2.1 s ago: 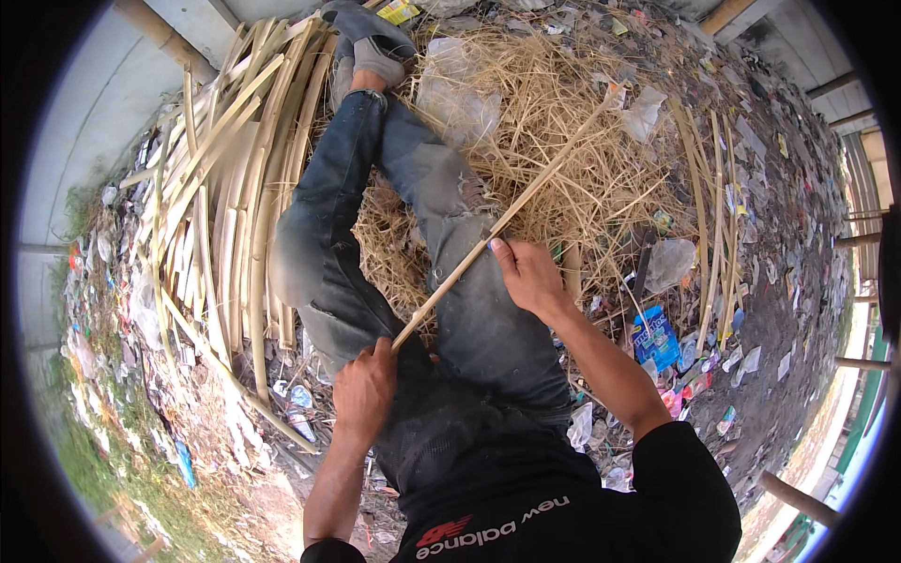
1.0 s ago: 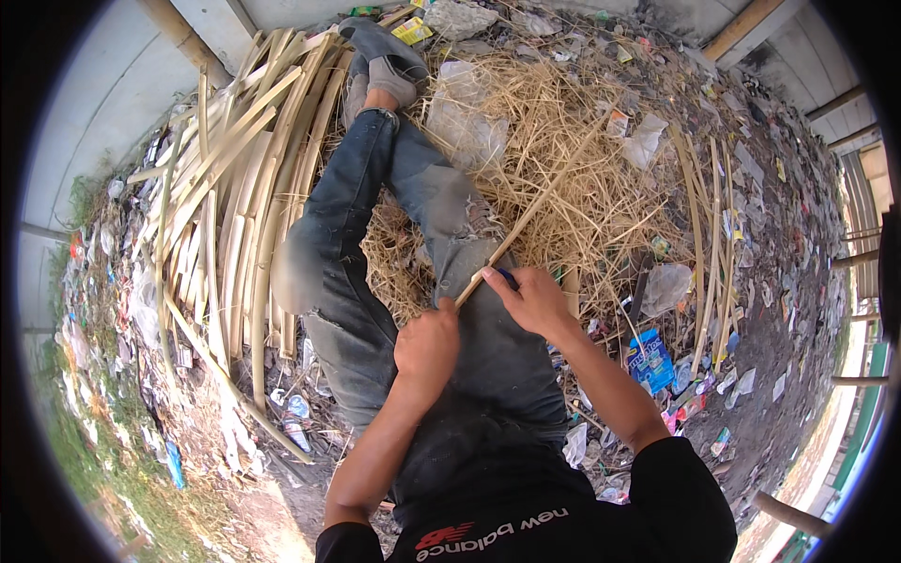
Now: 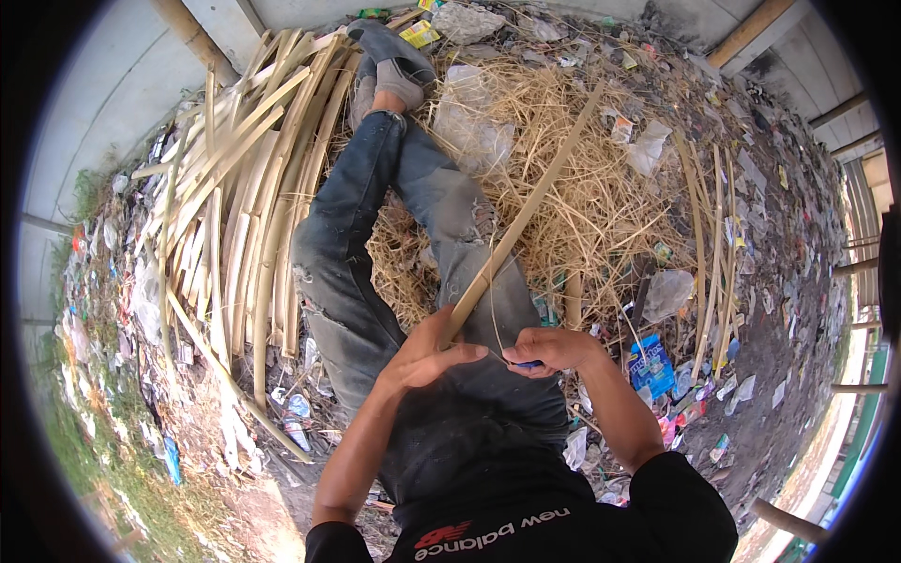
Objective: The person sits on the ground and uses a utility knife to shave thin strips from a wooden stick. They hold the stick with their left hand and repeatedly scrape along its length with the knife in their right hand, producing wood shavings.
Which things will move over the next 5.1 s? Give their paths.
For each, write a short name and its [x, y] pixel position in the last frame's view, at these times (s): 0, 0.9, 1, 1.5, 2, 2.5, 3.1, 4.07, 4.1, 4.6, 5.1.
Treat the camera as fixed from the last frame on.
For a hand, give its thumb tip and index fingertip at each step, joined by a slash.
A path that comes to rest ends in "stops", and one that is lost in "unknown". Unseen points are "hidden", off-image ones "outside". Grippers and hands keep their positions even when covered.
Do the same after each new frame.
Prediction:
long bamboo stick: [527, 214] [502, 258] [501, 259] [501, 252] [522, 225] [529, 220] [511, 238] [496, 267] [497, 266] [521, 224] [533, 214]
blue utility knife: [527, 363] [581, 230] [571, 221] [510, 246] [488, 273] [503, 293] [590, 269] [562, 215] [564, 215] [491, 267] [494, 283]
left hand: [475, 338]/[463, 326] [353, 393]/[352, 367] [348, 397]/[346, 370] [376, 385]/[370, 366] [439, 338]/[431, 327] [462, 315]/[451, 318] [438, 334]/[425, 335] [348, 402]/[346, 382] [349, 402]/[346, 381] [424, 355]/[416, 336] [450, 329]/[440, 317]
right hand: [504, 349]/[541, 370] [580, 228]/[580, 243] [571, 222]/[574, 239] [512, 248]/[518, 267] [488, 273]/[501, 290] [488, 276]/[512, 300] [591, 280]/[597, 276] [555, 219]/[561, 247] [553, 221]/[559, 249] [492, 272]/[507, 292] [481, 282]/[495, 300]

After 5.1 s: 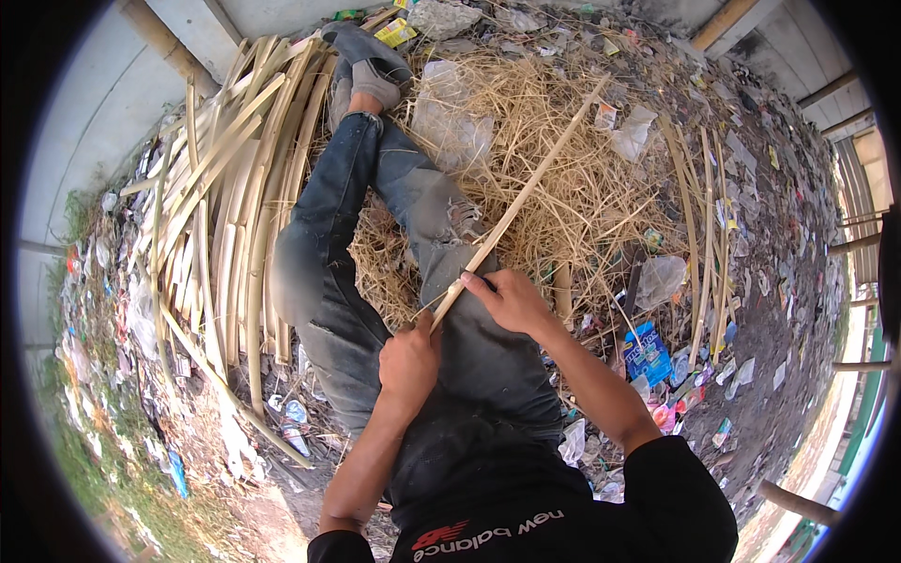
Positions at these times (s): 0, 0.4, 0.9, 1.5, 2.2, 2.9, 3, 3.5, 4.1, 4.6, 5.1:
long bamboo stick: [515, 207] [506, 216] [500, 150] [366, 148] [437, 303] [454, 305] [451, 311] [453, 311] [448, 316] [443, 314] [441, 301]
blue utility knife: [479, 279] [504, 304] [523, 236] [507, 251] [521, 234] [478, 291] [517, 236] [479, 297] [487, 286] [499, 253] [485, 245]
left hand: [437, 328]/[426, 316] [443, 319]/[434, 325] [455, 312]/[447, 329] [401, 298]/[354, 248] [437, 312]/[429, 329] [455, 316]/[442, 327] [452, 320]/[439, 335] [453, 325]/[434, 340] [449, 333]/[428, 332] [446, 324]/[430, 342] [444, 298]/[435, 335]
right hand: [465, 279]/[481, 296] [483, 289]/[518, 311] [487, 243]/[497, 231] [483, 283]/[475, 241] [530, 233]/[532, 232] [476, 298]/[501, 299] [507, 244]/[528, 256] [482, 294]/[504, 298] [486, 286]/[510, 290] [491, 258]/[514, 266] [474, 252]/[495, 252]

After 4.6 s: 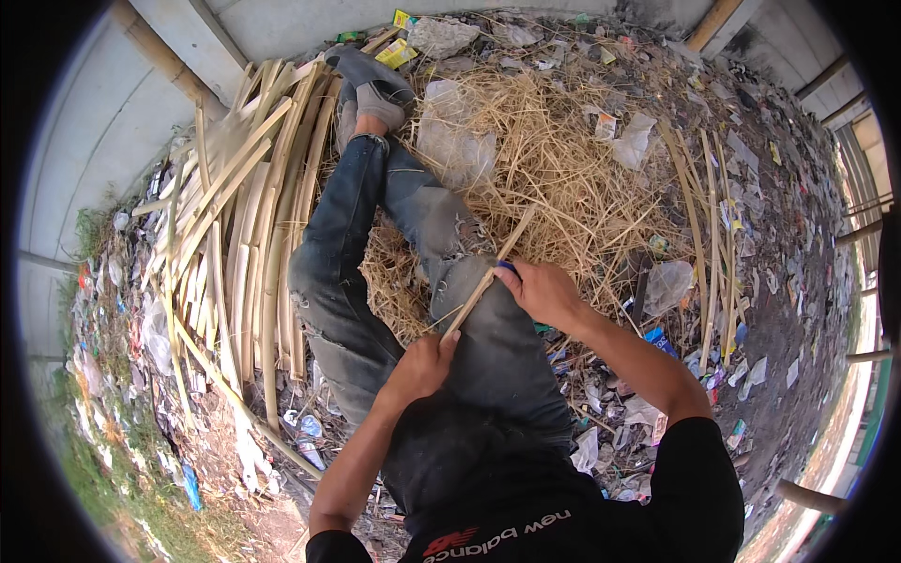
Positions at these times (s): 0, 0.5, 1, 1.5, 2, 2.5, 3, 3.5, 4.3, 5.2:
long bamboo stick: [453, 328] [451, 315] [446, 327] [436, 334] [442, 333] [439, 338] [438, 339] [432, 343] [429, 351] [434, 343]
blue utility knife: [505, 266] [491, 259] [526, 237] [549, 211] [498, 277] [549, 217] [514, 269] [544, 228] [546, 240] [526, 257]
left hand: [456, 337]/[441, 355] [453, 312]/[446, 348] [445, 326]/[441, 365] [440, 328]/[434, 367] [451, 350]/[433, 343] [444, 350]/[422, 355] [443, 351]/[420, 352] [439, 354]/[417, 357] [432, 357]/[417, 375] [440, 333]/[422, 377]
right hand: [498, 271]/[521, 278] [482, 266]/[502, 265] [515, 245]/[529, 248] [542, 211]/[550, 224] [492, 285]/[510, 285] [539, 221]/[552, 241] [507, 278]/[524, 282] [535, 229]/[546, 248] [535, 240]/[543, 257] [514, 261]/[529, 270]

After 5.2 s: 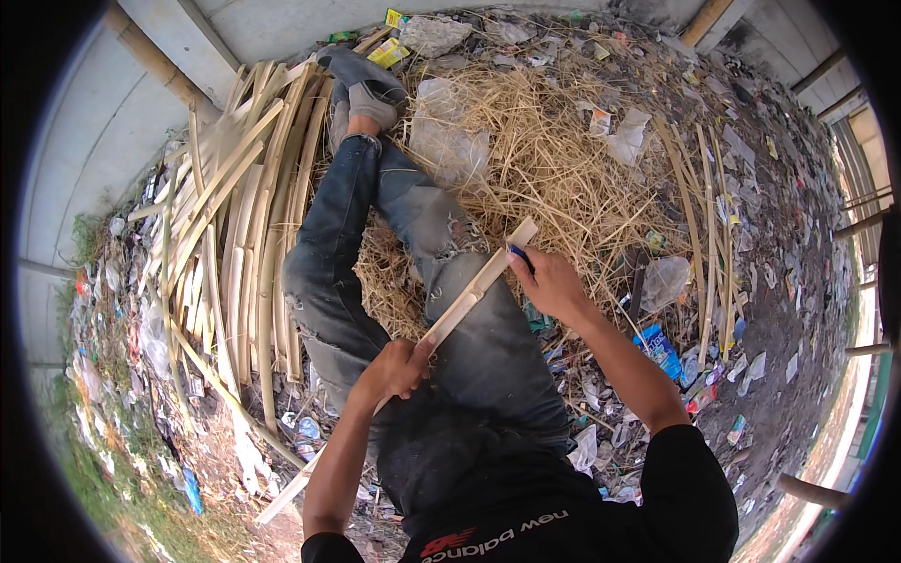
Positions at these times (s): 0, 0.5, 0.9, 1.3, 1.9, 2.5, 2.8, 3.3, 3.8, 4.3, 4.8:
long bamboo stick: [428, 343] [429, 340] [433, 338] [442, 326] [441, 327] [431, 357] [431, 353] [437, 353] [435, 351] stops
blue utility knife: [520, 256] [498, 276] [532, 249] [502, 274] [516, 249] [563, 227] [535, 257] [522, 274] [510, 282] [531, 242] [556, 223]
left hand: [434, 334]/[418, 378] [434, 332]/[420, 375] [440, 330]/[426, 349] [449, 311]/[440, 328] [441, 309]/[436, 344] [430, 341]/[424, 380] [432, 336]/[426, 374] [434, 338]/[429, 360] [429, 339]/[424, 359] [429, 335]/[425, 358] [428, 336]/[425, 373]
right hand: [508, 261]/[523, 270] [495, 278]/[517, 289] [522, 250]/[534, 268] [496, 281]/[517, 287] [508, 251]/[523, 262] [558, 230]/[563, 249] [517, 273]/[538, 286] [510, 285]/[529, 292] [509, 283]/[533, 286] [520, 253]/[536, 265] [551, 220]/[557, 235]

